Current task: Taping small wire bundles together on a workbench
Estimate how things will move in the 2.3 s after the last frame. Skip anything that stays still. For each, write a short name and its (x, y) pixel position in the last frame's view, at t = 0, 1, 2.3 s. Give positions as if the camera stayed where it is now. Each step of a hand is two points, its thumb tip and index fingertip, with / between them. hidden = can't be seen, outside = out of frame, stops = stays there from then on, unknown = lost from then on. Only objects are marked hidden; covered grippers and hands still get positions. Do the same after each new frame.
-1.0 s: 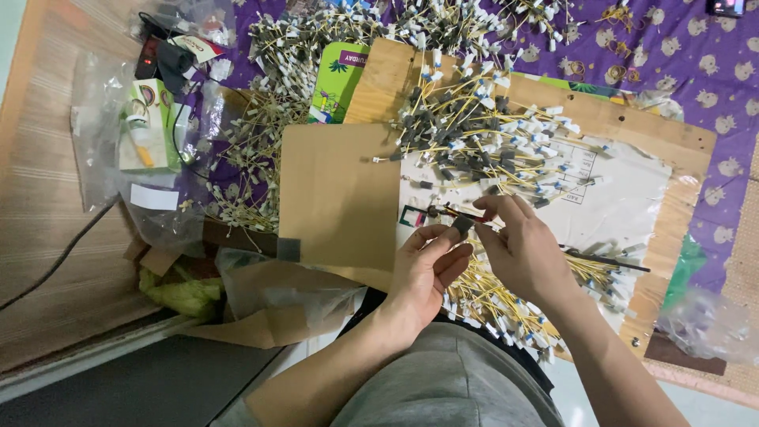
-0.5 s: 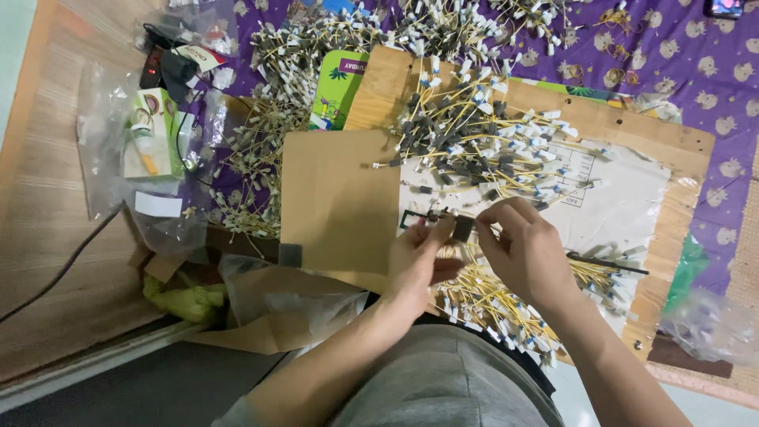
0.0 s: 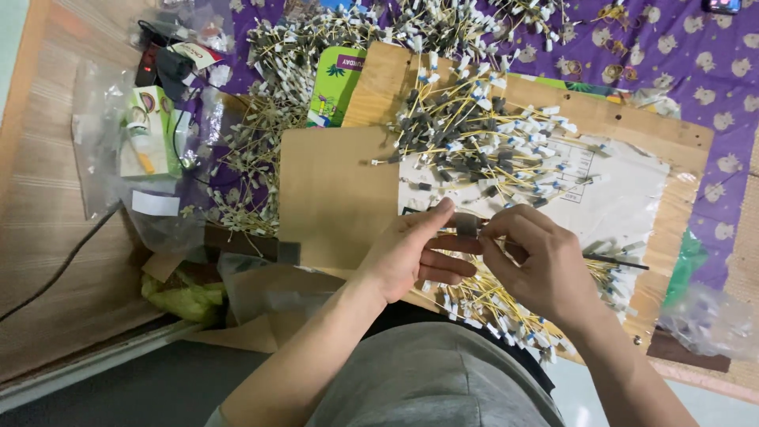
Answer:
dark foam tape piece: (466, 225) (471, 248) hidden
yellow wire with white connectors: (474, 235) (466, 248) (471, 232)
left hand: (453, 199)/(475, 222) (469, 262)/(485, 212) (296, 284)/(276, 278)
right hand: (481, 240)/(482, 238) (483, 255)/(481, 263) (471, 244)/(460, 233)

